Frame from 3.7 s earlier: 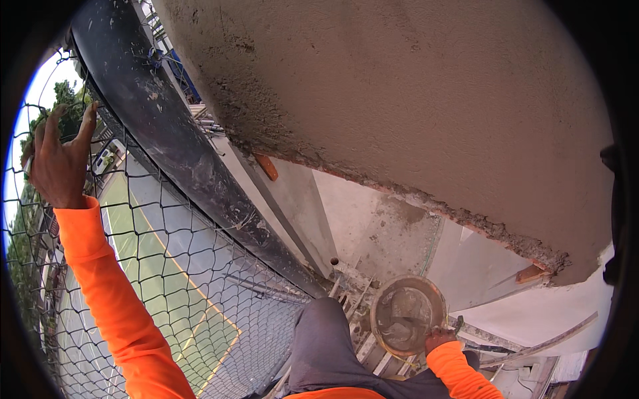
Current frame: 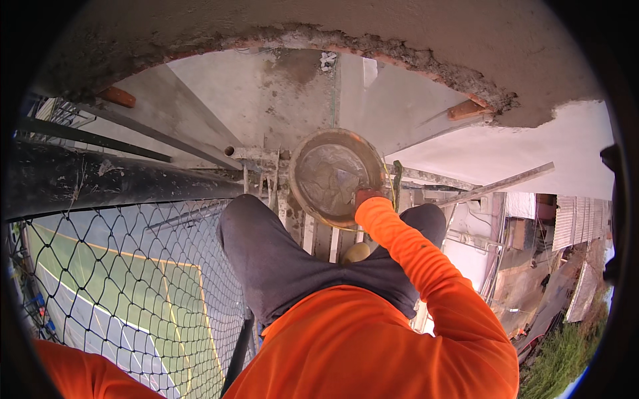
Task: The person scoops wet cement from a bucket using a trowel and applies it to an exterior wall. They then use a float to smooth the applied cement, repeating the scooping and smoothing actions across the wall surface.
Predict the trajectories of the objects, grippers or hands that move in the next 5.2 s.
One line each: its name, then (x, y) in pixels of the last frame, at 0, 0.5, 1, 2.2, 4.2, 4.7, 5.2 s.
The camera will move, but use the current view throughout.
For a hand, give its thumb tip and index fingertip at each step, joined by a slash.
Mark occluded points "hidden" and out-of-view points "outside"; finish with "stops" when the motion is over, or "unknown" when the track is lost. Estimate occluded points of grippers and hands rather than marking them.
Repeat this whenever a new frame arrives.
metal trowel with wooden handle: (340, 190) (344, 187) (355, 175) hidden (343, 196) (340, 186) (349, 147)
right hand: (361, 204)/(366, 197) (367, 210)/(376, 200) (388, 200)/(393, 182) unknown

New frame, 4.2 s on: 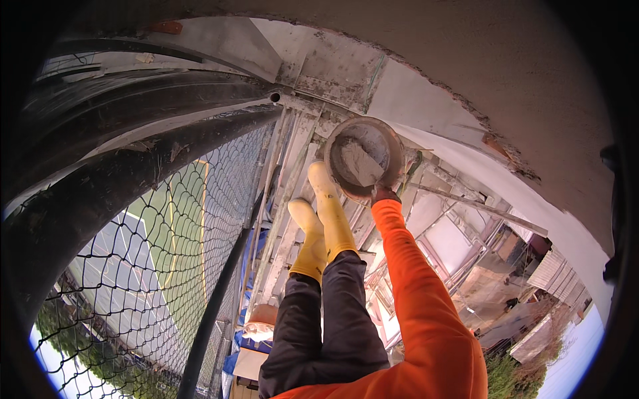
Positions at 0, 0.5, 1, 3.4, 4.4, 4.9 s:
metal trowel with wooden handle: (363, 167) (364, 158) (383, 153) (363, 116) (377, 175) (363, 160)
right hand: (372, 192)/(379, 186) (364, 183)/(372, 182) (402, 184)/(415, 172) (387, 158)/(402, 143) (384, 202)/(399, 190) (354, 178)/(365, 172)

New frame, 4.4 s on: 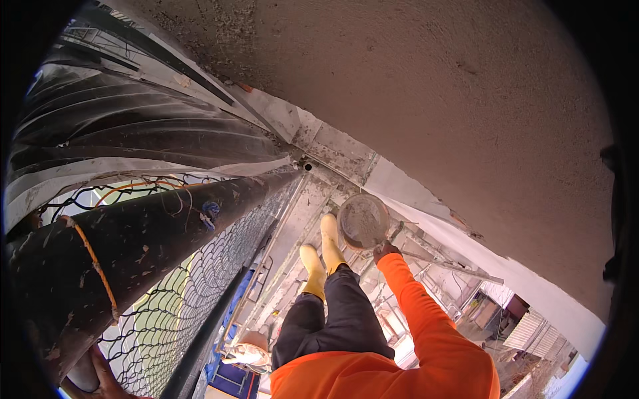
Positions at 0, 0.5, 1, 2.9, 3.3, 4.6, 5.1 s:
metal trowel with wooden handle: (371, 230) (361, 223) (373, 218) (359, 223) (380, 217) (373, 243) (366, 225)
right hand: (374, 247)/(384, 241) (352, 235)/(361, 232) (375, 237)/(384, 230) (355, 239)/(365, 237) (383, 238)/(393, 231) (373, 263)/(382, 258) (355, 233)/(364, 234)

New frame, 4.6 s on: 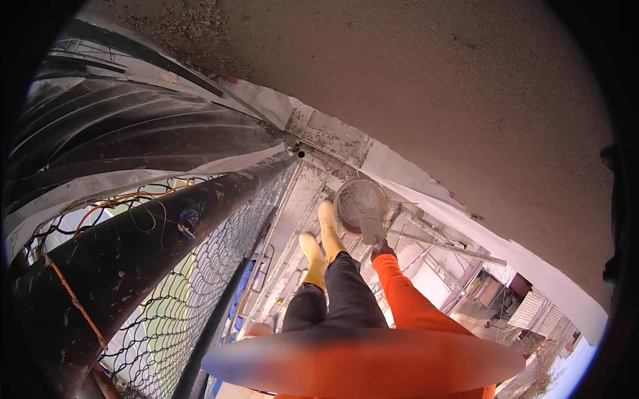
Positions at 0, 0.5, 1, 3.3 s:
metal trowel with wooden handle: (371, 228) (364, 209) (376, 203) (372, 215)
right hand: (373, 249)/(381, 243) (353, 218)/(362, 219) (379, 223)/(390, 216) (372, 231)/(382, 226)

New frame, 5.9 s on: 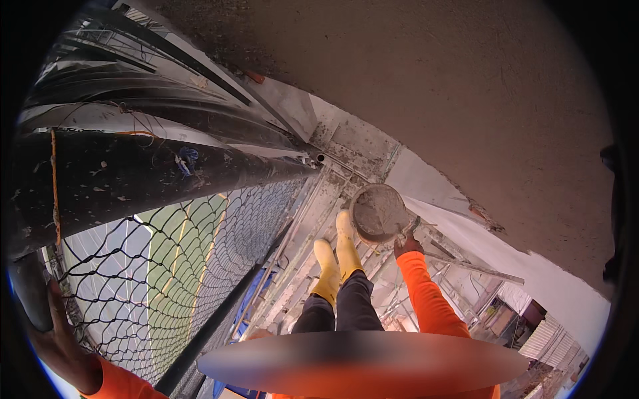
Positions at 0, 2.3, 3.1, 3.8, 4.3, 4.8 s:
metal trowel with wooden handle: (391, 214) (386, 222) outside (387, 242) (378, 215) (390, 202)
right hand: (395, 240)/(407, 230) (387, 239)/(396, 233) outside (390, 262)/(398, 253) (369, 224)/(377, 227) (393, 231)/(405, 222)

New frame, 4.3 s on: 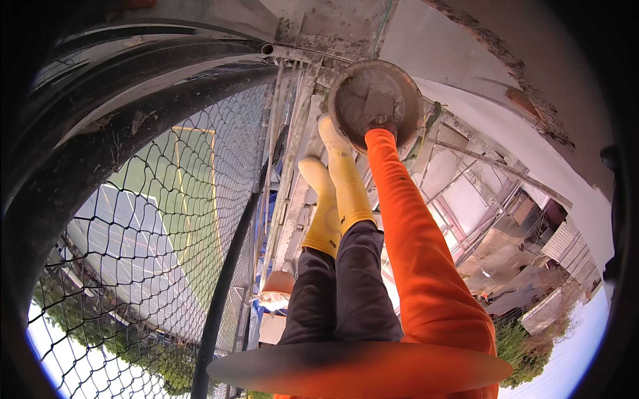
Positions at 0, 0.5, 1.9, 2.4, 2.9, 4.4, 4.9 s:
metal trowel with wooden handle: (378, 108) (394, 91) (401, 140) (378, 116) (388, 114) (392, 137) (357, 109)
right hand: (368, 124)/(381, 124) (414, 144)/(431, 124) (406, 181)/(418, 166) (378, 138)/(384, 136) (400, 156)/(413, 140) (402, 179)/(410, 171) (348, 269)/(353, 267)

